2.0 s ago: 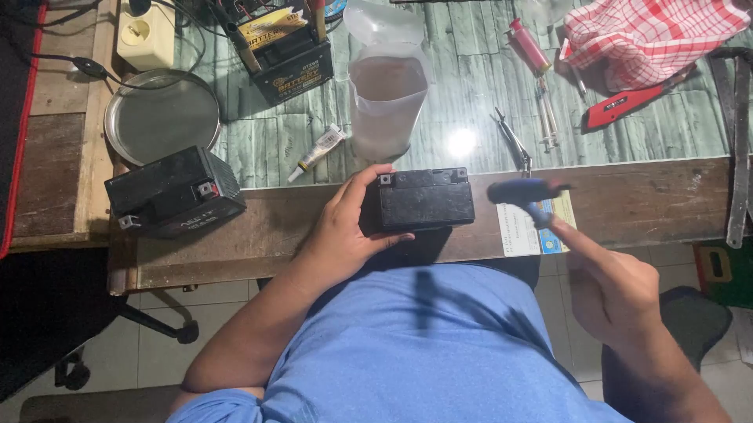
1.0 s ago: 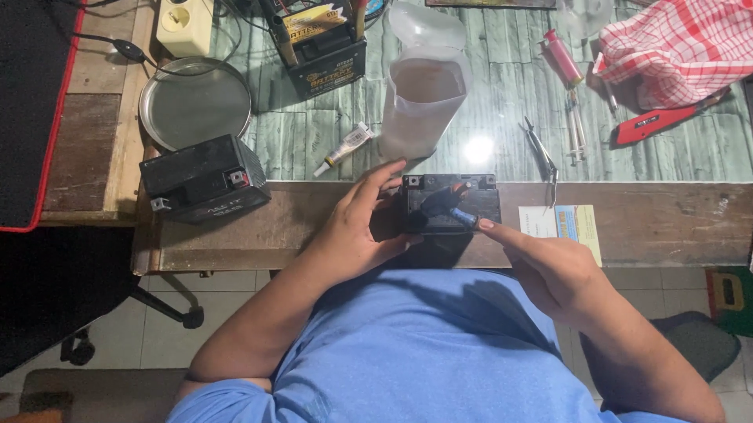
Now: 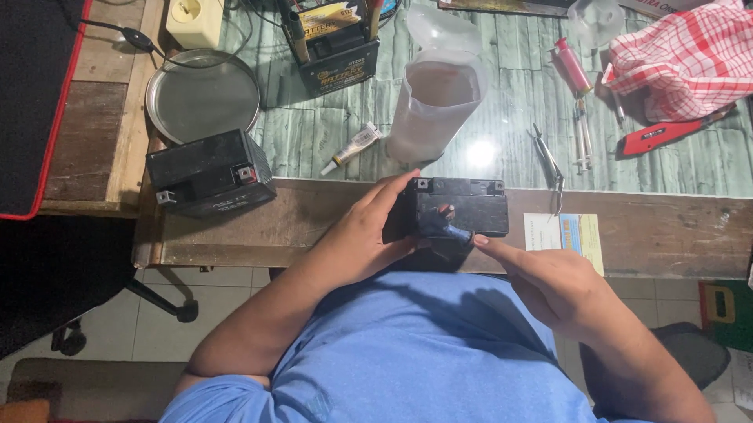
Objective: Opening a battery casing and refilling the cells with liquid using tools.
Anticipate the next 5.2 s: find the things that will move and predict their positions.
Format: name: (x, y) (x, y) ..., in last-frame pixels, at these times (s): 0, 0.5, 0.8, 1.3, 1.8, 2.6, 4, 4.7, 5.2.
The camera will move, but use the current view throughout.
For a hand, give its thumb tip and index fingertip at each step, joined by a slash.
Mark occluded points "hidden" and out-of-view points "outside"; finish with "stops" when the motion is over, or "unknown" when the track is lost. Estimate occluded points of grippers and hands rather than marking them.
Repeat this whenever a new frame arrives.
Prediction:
blue T-handle wrench: (453, 231) (454, 231) (500, 227) (577, 230) (596, 228) (591, 200) (595, 199) (653, 166) (660, 184)
left hand: (422, 243)/(419, 167) (422, 239)/(418, 171) (420, 250)/(409, 168) (463, 224)/(493, 223) (461, 222)/(485, 219) (461, 219)/(477, 223) (446, 233)/(452, 215) (448, 230)/(461, 216) (442, 232)/(478, 220)
right hand: (515, 268)/(476, 243) (509, 267)/(472, 242) (559, 266)/(529, 245) (612, 278)/(585, 254) (619, 276)/(597, 257) (620, 254)/(594, 232) (617, 253)/(610, 230) (666, 237)/(663, 201) (655, 233)/(660, 214)

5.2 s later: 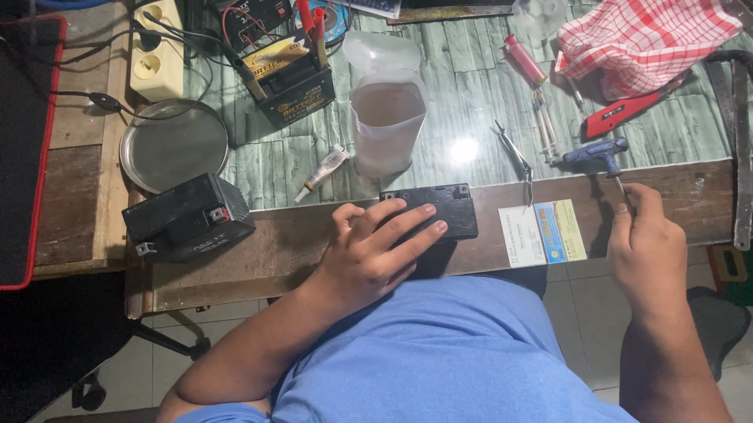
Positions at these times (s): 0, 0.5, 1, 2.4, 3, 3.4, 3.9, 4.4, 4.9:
black Rossi battery: (433, 211) (426, 215) (427, 215) (472, 160) (458, 71) (454, 48) (450, 60) (457, 38) (457, 38)
blue T-handle wrench: (609, 166) (594, 173) stops
left hand: (412, 242)/(440, 227) (410, 253)/(380, 201) (411, 256)/(379, 185) (414, 271)/(431, 228) (396, 258)/(403, 242) (395, 257)/(402, 242) (394, 258)/(401, 243) (391, 258)/(398, 244) (350, 200)/(338, 205)
right hand: (625, 210)/(628, 190) (609, 221)/(611, 199) (557, 228)/(571, 225) (473, 200)/(500, 128) (478, 100)/(475, 38) (475, 70)/(472, 15) (474, 65)/(475, 36) (485, 68)/(496, 8) (452, 132)/(454, 72)

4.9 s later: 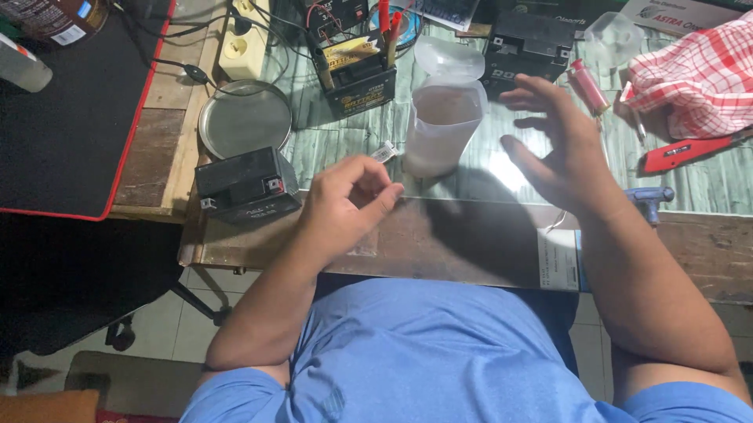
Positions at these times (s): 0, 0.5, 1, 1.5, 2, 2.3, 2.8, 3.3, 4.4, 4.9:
black battery with red terminal: (246, 186) (246, 186) (249, 181) (254, 181) (248, 165) (245, 165) (244, 170) (307, 216) (450, 240) (452, 243)
left hand: (398, 188)/(386, 191) (386, 176)/(372, 150) (284, 206)/(237, 129) (287, 206)/(252, 136) (272, 193)/(245, 128) (274, 191)/(231, 112) (264, 190)/(218, 150) (312, 249)/(292, 186) (467, 276)/(451, 206) (458, 278)/(465, 218)
right hand: (507, 140)/(519, 81) (445, 170)/(458, 95) (447, 175)/(458, 93) (454, 171)/(462, 93) (458, 169)/(461, 99) (461, 167)/(463, 100) (466, 160)/(463, 110) (467, 159)/(462, 107) (513, 262)/(487, 238) (639, 255)/(661, 244)

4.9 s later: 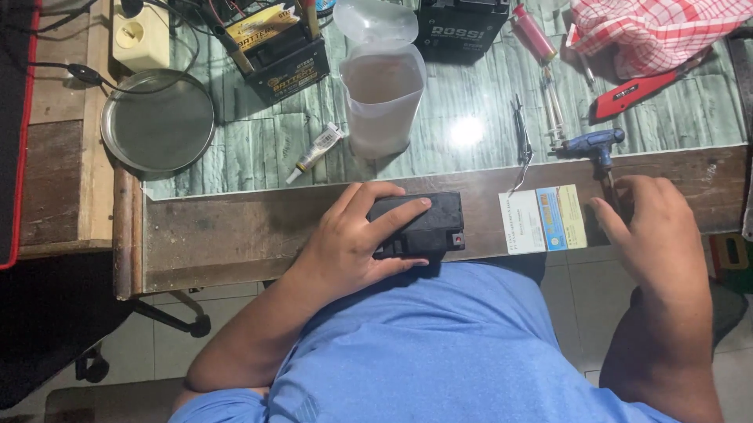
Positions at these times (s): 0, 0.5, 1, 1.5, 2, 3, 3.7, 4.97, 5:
blue T-handle wrench: (602, 157) (608, 156) (531, 201) (582, 188) (647, 184) (720, 145) (550, 132) (537, 243) (536, 243)
thin metal scalpel: (522, 135) (522, 135) (522, 135) (522, 135) (522, 135) (522, 135) (542, 128) (502, 193) (502, 193)
left hand: (426, 264)/(424, 202) (427, 258)/(434, 212) (428, 251)/(453, 225) (427, 252)/(453, 224) (430, 254)/(455, 222) (426, 260)/(431, 218) (418, 259)/(431, 218) (432, 250)/(451, 218) (432, 250)/(451, 218)
right hand: (599, 205)/(618, 190) (625, 196)/(623, 190) (550, 233)/(527, 222) (581, 225)/(572, 211) (585, 186)/(582, 190) (671, 144)/(660, 145) (518, 145)/(524, 132) (538, 191)/(519, 199) (539, 191)/(518, 200)

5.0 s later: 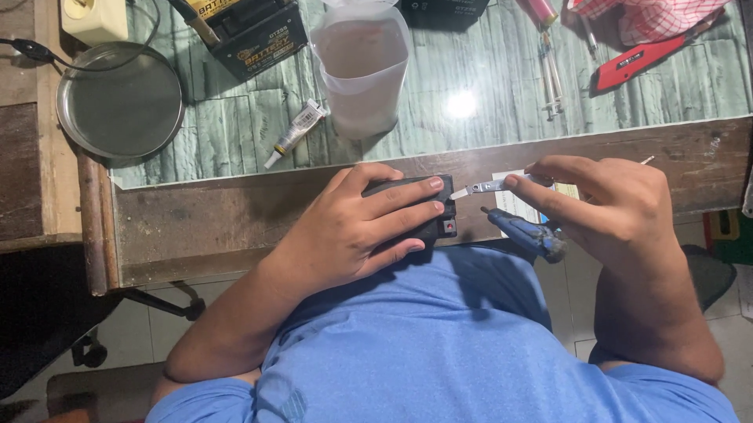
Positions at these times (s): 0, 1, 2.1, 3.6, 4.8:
blue T-handle wrench: (532, 235) (523, 247) (513, 243) (512, 247) (502, 235)
thin metal scalpel: (494, 184) (498, 187) (494, 185) (471, 212) (478, 189)
right hand: (535, 174)/(513, 184) (511, 186)/(535, 203) (530, 181)/(494, 182) (528, 222)/(481, 210) (563, 188)/(490, 186)

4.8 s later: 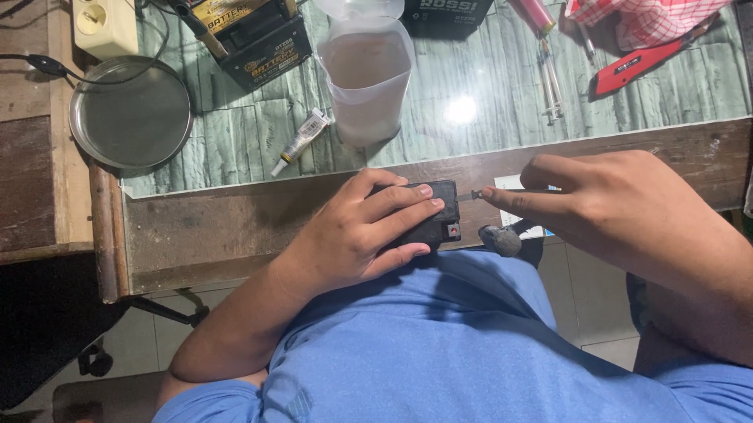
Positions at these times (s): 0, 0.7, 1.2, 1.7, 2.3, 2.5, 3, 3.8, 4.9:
blue T-handle wrench: (505, 239) (516, 219) (515, 221) (533, 216) (525, 249) (506, 254) (497, 245) (468, 291) (526, 126)
thin metal scalpel: (480, 194) (478, 196) (484, 198) (493, 186) (483, 223) (476, 233) (473, 223) (463, 230) hidden
left hand: (426, 246)/(436, 203) (428, 249)/(438, 204) (428, 249)/(437, 204) (430, 246)/(434, 207) (415, 251)/(415, 203) (414, 251)/(419, 208) stops
right hand: (563, 191)/(492, 191) (516, 209)/(486, 198) (530, 207)/(490, 196) (545, 191)/(504, 189) (515, 252)/(502, 225) (498, 261)/(490, 235) (498, 256)/(476, 250) (490, 255)/(470, 233) (527, 142)/(524, 151)

